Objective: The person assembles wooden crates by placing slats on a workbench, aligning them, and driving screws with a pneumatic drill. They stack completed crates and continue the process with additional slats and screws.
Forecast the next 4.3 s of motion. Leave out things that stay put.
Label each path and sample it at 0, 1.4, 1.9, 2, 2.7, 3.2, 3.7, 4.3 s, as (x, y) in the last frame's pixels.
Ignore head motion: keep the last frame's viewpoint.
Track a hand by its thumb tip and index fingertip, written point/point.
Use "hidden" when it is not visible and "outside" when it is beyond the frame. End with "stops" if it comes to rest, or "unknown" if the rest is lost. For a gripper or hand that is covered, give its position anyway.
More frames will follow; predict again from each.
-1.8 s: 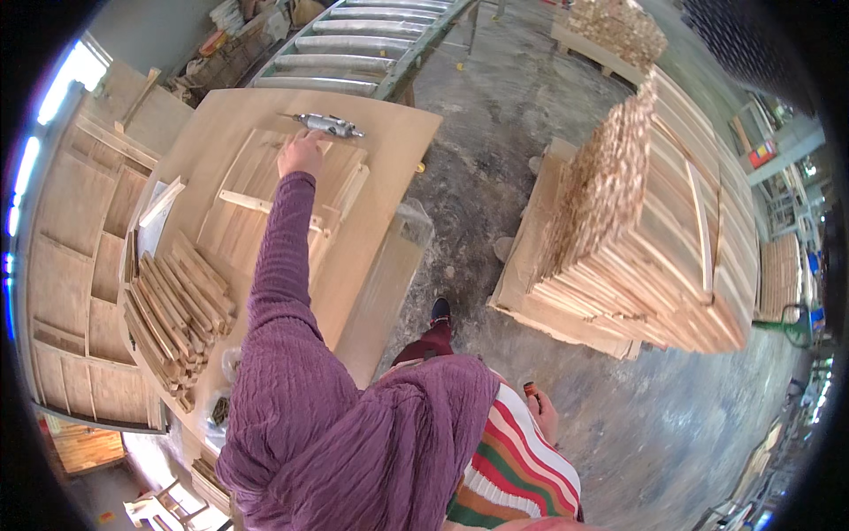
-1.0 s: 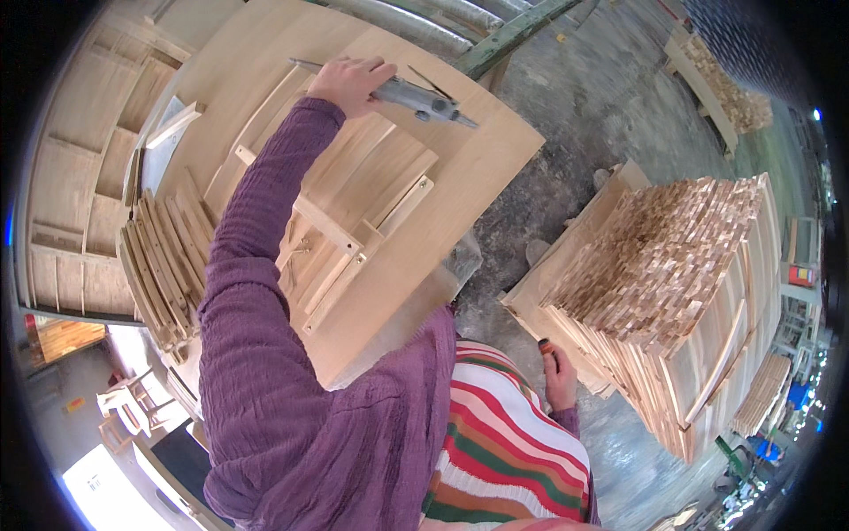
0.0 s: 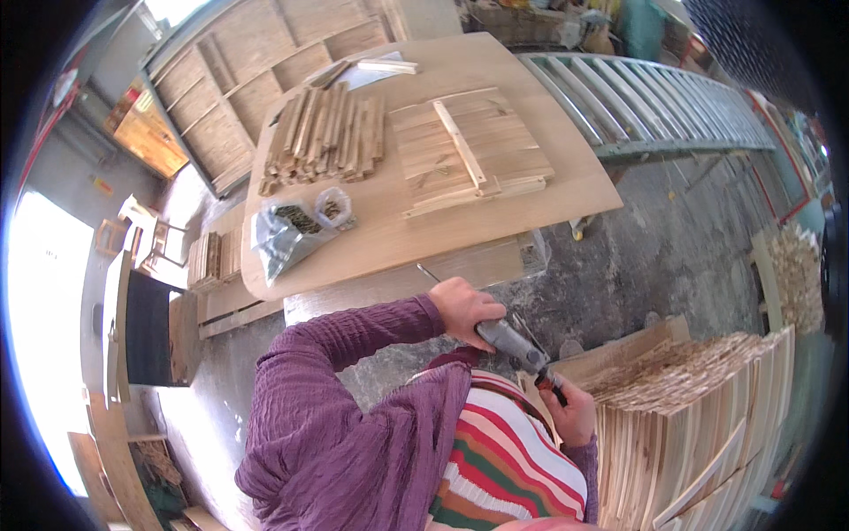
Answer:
grey pneumatic screwdriver: (504, 337) (567, 319) (547, 220) (533, 214) (610, 155) (580, 142) (581, 131) (580, 138)
clear blue air hose with orange coupler: (557, 390) (696, 370) (731, 218) (722, 207) (736, 130) (693, 123) (687, 102) (682, 98)
left hand: (491, 350)/(489, 317) (546, 338)/(538, 301) (532, 256)/(535, 217) (518, 242)/(523, 204) (444, 214)/(443, 208) (580, 121)/(570, 97) (597, 130)/(591, 109) (599, 141)/(583, 119)
right hand: (545, 392)/(550, 375) (604, 396)/(614, 377) (525, 222)/(543, 183) (515, 220)/(525, 178) (593, 154)/(596, 135) (573, 166)/(560, 136) (562, 146)/(569, 137) (565, 157)/(565, 139)

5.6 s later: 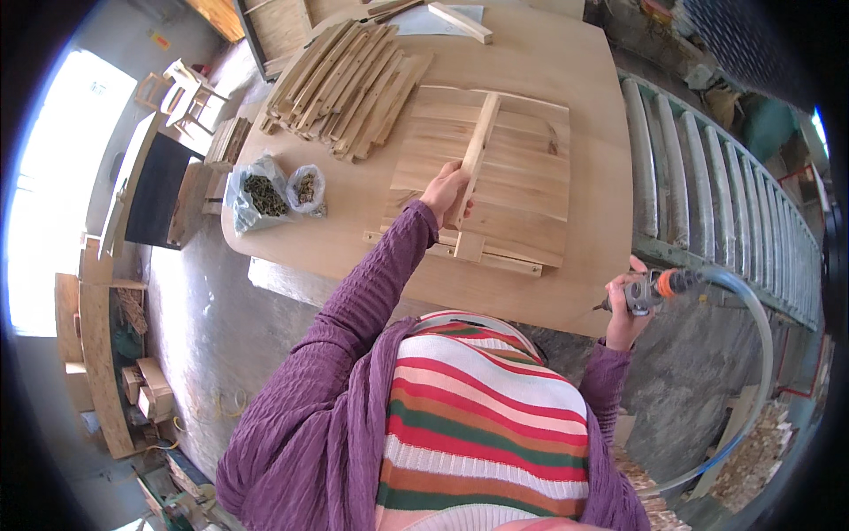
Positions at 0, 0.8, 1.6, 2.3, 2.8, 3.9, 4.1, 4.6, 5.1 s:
grey pneumatic screwdriver: (639, 293) (638, 284) (638, 287) (633, 284) (631, 285) (639, 277) stops
clear blue air hose with orange coupler: (767, 352) (771, 332) (769, 347) (762, 346) (759, 342) (769, 307) (771, 302) (778, 301) (781, 302)
wooden slat with three holes: (475, 153) (501, 158) (483, 137) (484, 135) (482, 136) (486, 157) (476, 157) (472, 156) (482, 150)
left hand: (476, 178)/(467, 164) (494, 197)/(478, 174) (464, 166)/(478, 178) (461, 168)/(481, 183) (460, 169)/(484, 178) (472, 172)/(489, 183) (459, 169)/(485, 178) (455, 174)/(477, 174) (478, 182)/(475, 167)

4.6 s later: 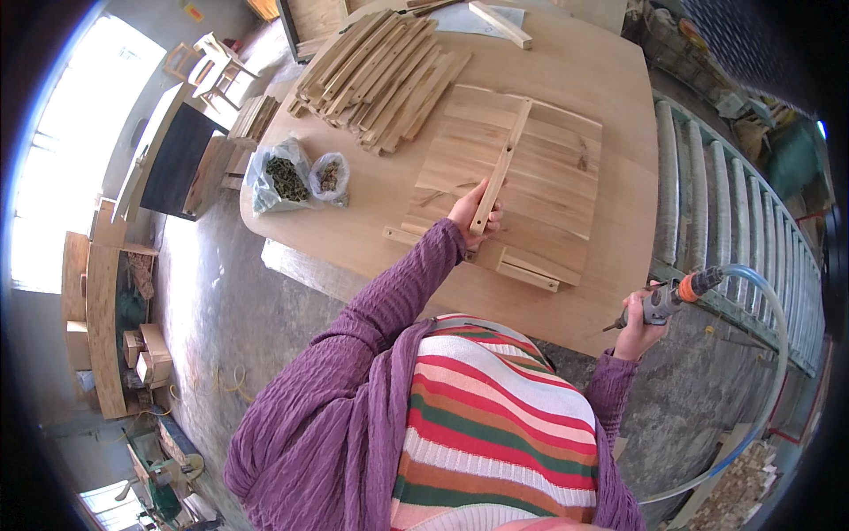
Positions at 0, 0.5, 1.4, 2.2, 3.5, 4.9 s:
grey pneumatic screwdriver: (657, 304) (656, 303) (662, 301) (661, 309) (652, 328) (623, 336)
clear blue air hose with orange coupler: (783, 352) (785, 353) (790, 343) (787, 364) (760, 428) (740, 492)
small brass screw: hidden hidden hidden hidden (455, 192) (492, 261)
left hand: (485, 179)/(507, 181) (507, 190)/(505, 174) (515, 205)/(504, 172) (513, 201)/(500, 168) (454, 193)/(456, 186) (481, 254)/(488, 254)
right hand: (634, 296)/(655, 282) (635, 296)/(655, 281) (639, 294)/(658, 280) (637, 300)/(658, 286) (636, 308)/(654, 302) (642, 400)/(635, 289)

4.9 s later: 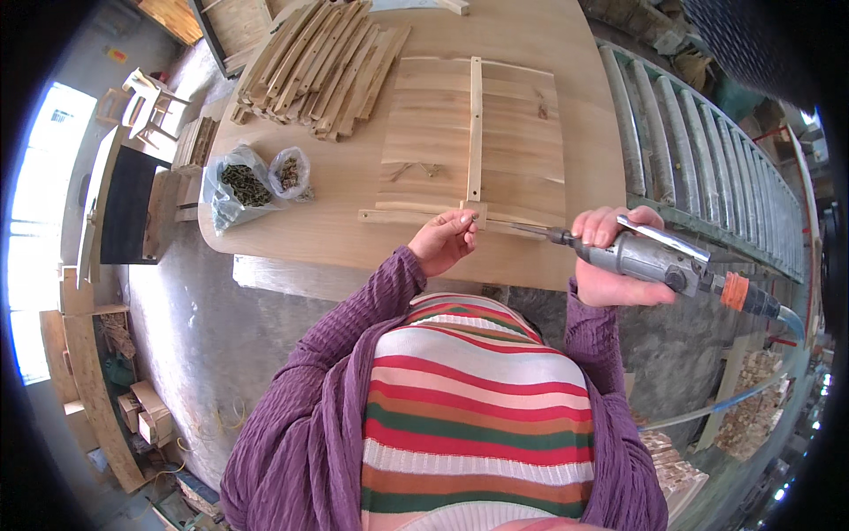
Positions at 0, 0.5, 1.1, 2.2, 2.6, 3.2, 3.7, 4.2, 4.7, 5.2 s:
grey pneumatic screwdriver: (637, 258) (615, 213) (611, 207) (533, 136) (503, 113) (482, 114) (512, 131) (522, 126) (521, 125) (512, 118)
clear blue air hose with orange coupler: (785, 369) (791, 284) (778, 266) (768, 218) (763, 201) (768, 166) (725, 53) (716, 51) (771, 127) (768, 168)
small brass screw: (478, 220) (480, 220) (484, 229) (482, 191) stops
left hand: (465, 216)/(473, 215) (469, 214)/(477, 213) (476, 220)/(482, 223) (460, 190)/(479, 184) (466, 176)/(476, 167) (468, 85)/(462, 73) (467, 54)/(461, 53) (467, 58)/(457, 52) (492, 127)/(467, 93) (495, 130)/(474, 101)
right hand: (671, 314)/(637, 212) (657, 259)/(596, 167) (660, 243)/(594, 164) unknown

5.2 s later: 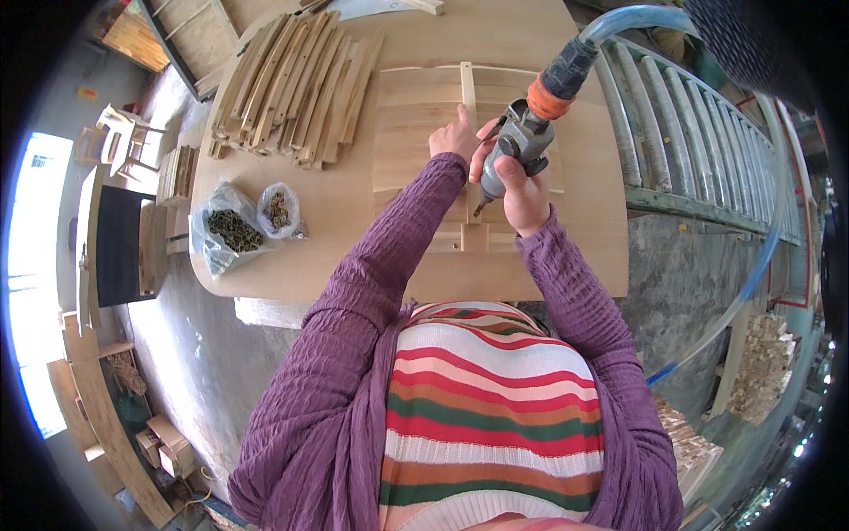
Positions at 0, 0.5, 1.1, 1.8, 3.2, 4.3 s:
grey pneumatic screwdriver: (513, 147) (514, 152) (508, 159) (587, 203) (632, 238) (602, 168)
clear blue air hose with orange coupler: (780, 199) (788, 175) (776, 189) (816, 302) (801, 376) (795, 235)
left hand: (486, 139)/(460, 109) (495, 142)/(460, 108) (486, 140)/(460, 109) (437, 112)/(428, 102) (449, 205)/(457, 201) (467, 208)/(470, 204)
right hand: (496, 161)/(485, 145) (504, 164)/(483, 139) (496, 174)/(478, 147) (575, 227)/(556, 173) (665, 301)/(611, 184) (662, 183)/(571, 118)

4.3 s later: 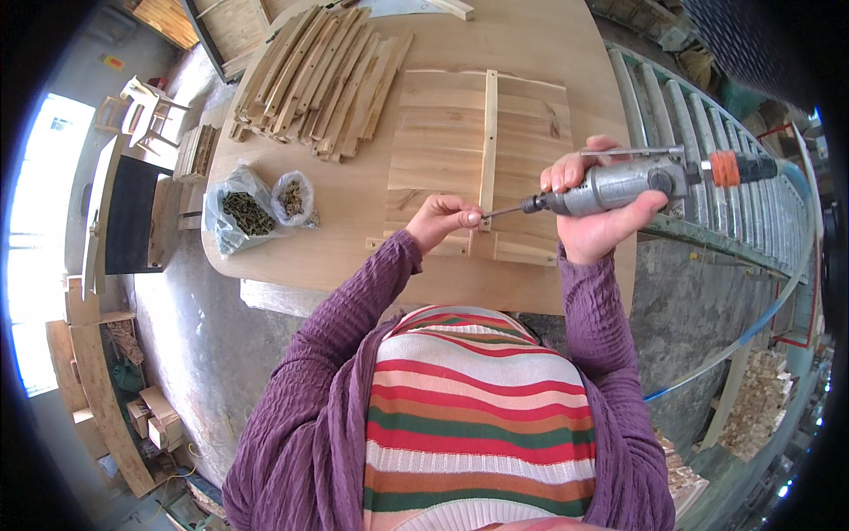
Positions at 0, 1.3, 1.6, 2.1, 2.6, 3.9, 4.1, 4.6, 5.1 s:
grey pneumatic screwdriver: (613, 187) (507, 56) (506, 65) (532, 66) (581, 152) (609, 198) (608, 199) (608, 195) (611, 184)
clear blue air hose with orange coupler: (800, 272) (754, 167) (754, 170) (796, 178) (825, 281) (804, 356) (798, 356) (791, 344) (787, 314)
small brass screw: (482, 216) (492, 135) stops
left hand: (479, 214)/(483, 211) (474, 150)/(480, 122) (442, 167)/(451, 143) (440, 202)/(449, 178) (443, 203)/(449, 183) (461, 173)/(465, 171) (458, 174)/(465, 174) (462, 176)/(469, 177) (461, 177)/(465, 182)
right hand: (671, 208)/(588, 135) (488, 52)/(484, 56) (489, 61)/(483, 63) (515, 61)/(508, 50) (573, 170)/(549, 116) (623, 232)/(581, 143) (633, 236)/(578, 141) (642, 229)/(584, 143) (652, 215)/(590, 136)

